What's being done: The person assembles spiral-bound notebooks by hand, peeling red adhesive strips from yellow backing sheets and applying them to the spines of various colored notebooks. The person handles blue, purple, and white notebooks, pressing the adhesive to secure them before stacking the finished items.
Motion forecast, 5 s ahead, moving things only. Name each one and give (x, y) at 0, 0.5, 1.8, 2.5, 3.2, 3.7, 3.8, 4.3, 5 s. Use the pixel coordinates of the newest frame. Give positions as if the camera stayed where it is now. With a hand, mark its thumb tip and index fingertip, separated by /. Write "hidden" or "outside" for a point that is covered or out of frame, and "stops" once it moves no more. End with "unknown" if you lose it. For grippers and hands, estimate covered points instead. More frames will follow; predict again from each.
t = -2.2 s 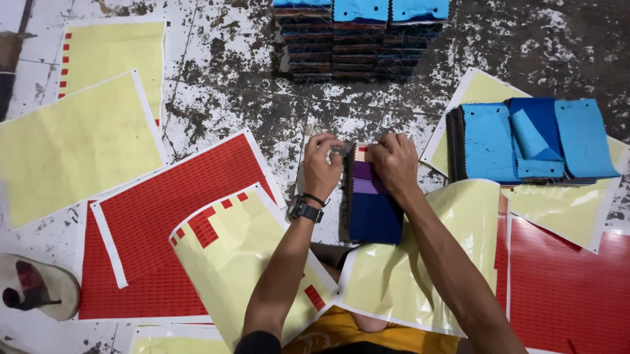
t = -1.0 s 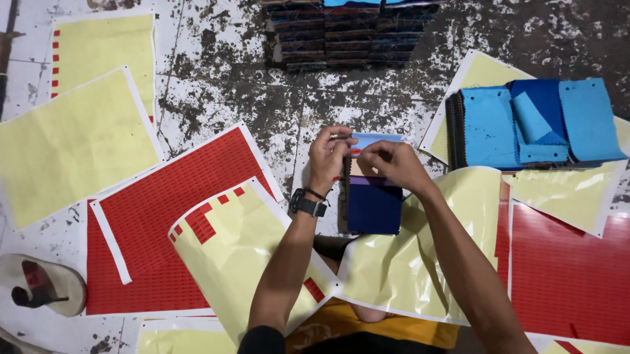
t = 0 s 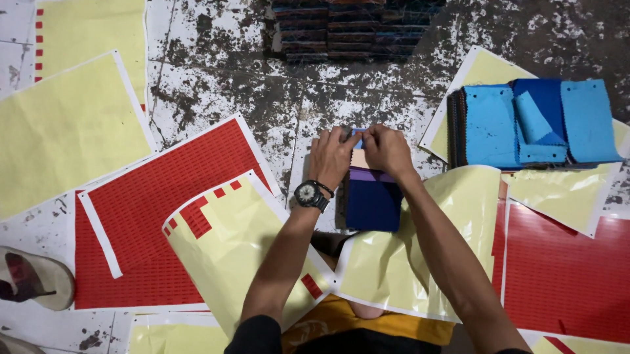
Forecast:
small red sticker: hidden hidden (340, 165) (342, 161) (348, 155) (362, 145) (364, 139) (357, 131) hidden
left hand: (346, 142)/(358, 137) (340, 149)/(353, 134) (349, 138)/(354, 120) (353, 132)/(350, 121) (352, 115)/(358, 116) (343, 119)/(347, 110) (347, 123)/(352, 115) (357, 136)/(354, 124) (352, 127)/(361, 121)
right hand: (367, 139)/(364, 141) (371, 133)/(369, 135) (366, 139)/(364, 139) (368, 135)/(368, 135) (367, 161)/(365, 155) (367, 148)/(364, 146) (369, 141)/(366, 141) (361, 145)/(360, 143) (374, 158)/(375, 156)

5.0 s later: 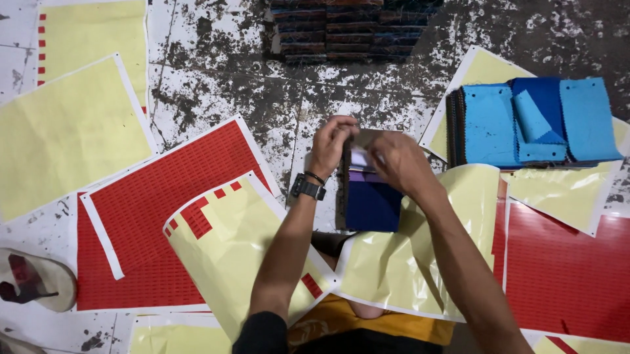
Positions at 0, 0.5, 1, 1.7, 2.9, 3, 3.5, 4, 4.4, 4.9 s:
small red sticker: hidden hidden hidden hidden hidden hidden hidden hidden (488, 251) (495, 233)
small red sticker: hidden hidden hidden hidden (492, 258) (492, 259) (499, 258) (505, 238) (494, 234) (490, 231)
left hand: (350, 128)/(359, 122) (354, 147)/(364, 142) (348, 132)/(360, 132) (364, 154)/(370, 143) (481, 272)/(497, 236) (473, 268)/(501, 247) (500, 260)/(492, 257) (501, 263)/(498, 237) (498, 258)/(490, 232) (492, 261)/(485, 227)
right hand: (373, 159)/(374, 156) (372, 176)/(361, 148) (377, 152)/(368, 138) (370, 237)/(370, 220) (487, 260)/(497, 261) (486, 261)/(497, 261) (492, 272)/(498, 260) (485, 255)/(496, 256) (490, 251)/(499, 254) (493, 249)/(503, 254)

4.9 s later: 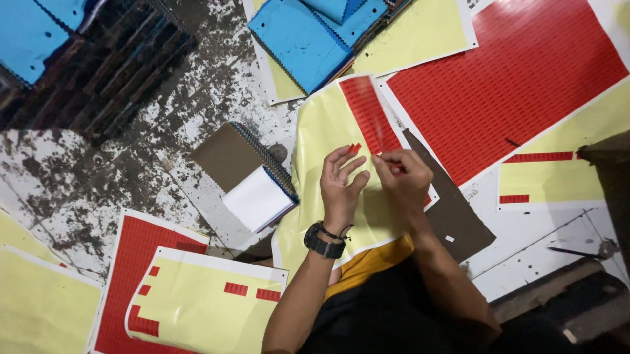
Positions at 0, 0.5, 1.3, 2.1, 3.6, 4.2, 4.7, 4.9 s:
multicolored fabric swatch book: (245, 177) (245, 177) (245, 177) (245, 177) (245, 177) (246, 177) (262, 171) (268, 168)
small red sticker: (379, 153) (373, 166) (375, 156) hidden hidden (223, 185) (200, 157) (197, 159)
small red sticker: (357, 147) (359, 148) (364, 146) (365, 153) (217, 221) hidden hidden hidden
small red sticker: (352, 148) (353, 148) (354, 137) (345, 146) (184, 203) hidden hidden hidden
small red sticker: hidden hidden (345, 127) (315, 130) hidden hidden hidden hidden
small red sticker: hidden hidden hidden (345, 181) (219, 263) hidden hidden hidden
left hand: (370, 173)/(349, 147) (371, 168)/(347, 145) (371, 159)/(350, 137) (320, 156)/(313, 135) (189, 236)/(219, 213) (199, 224)/(180, 203) (187, 195)/(187, 182) (189, 188)/(191, 174)
right hand: (373, 157)/(381, 155) (377, 156)/(387, 146) (381, 156)/(380, 142) (336, 191)/(344, 176) (253, 206)/(240, 194) (232, 183)/(231, 180) (208, 154)/(206, 155) (213, 151)/(210, 153)

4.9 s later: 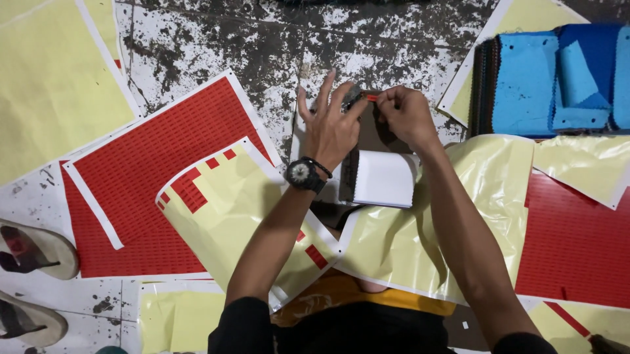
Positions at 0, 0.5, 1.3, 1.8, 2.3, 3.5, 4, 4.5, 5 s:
small red sticker: hidden hidden (371, 105) (372, 98) (374, 92) hidden hidden hidden hidden
left hand: (349, 116)/(363, 107) (352, 116)/(362, 99) (356, 121)/(367, 89) (350, 111)/(369, 100) (346, 110)/(359, 96) (350, 107)/(367, 100) (341, 111)/(358, 92) (358, 109)/(365, 85) (344, 111)/(359, 104)
right hand: (383, 102)/(376, 101) (385, 100)/(388, 94) (383, 112)/(377, 109) (380, 103)/(377, 102) (387, 98)/(388, 98) (377, 108)/(375, 108) (387, 107)/(388, 100) (381, 122)/(377, 118) (378, 105)/(374, 110)

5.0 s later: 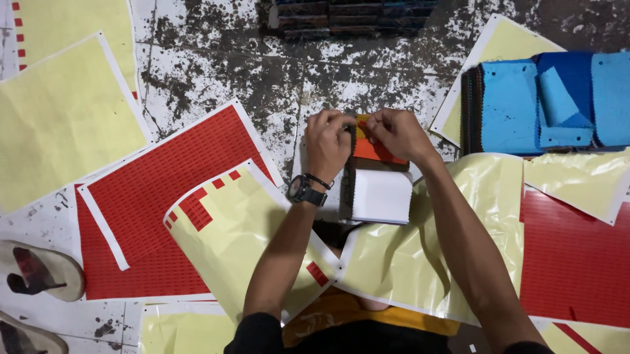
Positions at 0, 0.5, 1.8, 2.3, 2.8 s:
small red sticker: hidden hidden (375, 121) (361, 117) (366, 118)
left hand: (339, 132)/(353, 125) (349, 132)/(357, 127) (345, 115)/(352, 110) (353, 129)/(359, 131) (343, 125)/(351, 120)
right hand: (371, 126)/(368, 131) (377, 125)/(374, 118) (383, 124)/(379, 123) (370, 129)/(367, 126) (381, 122)/(383, 124)

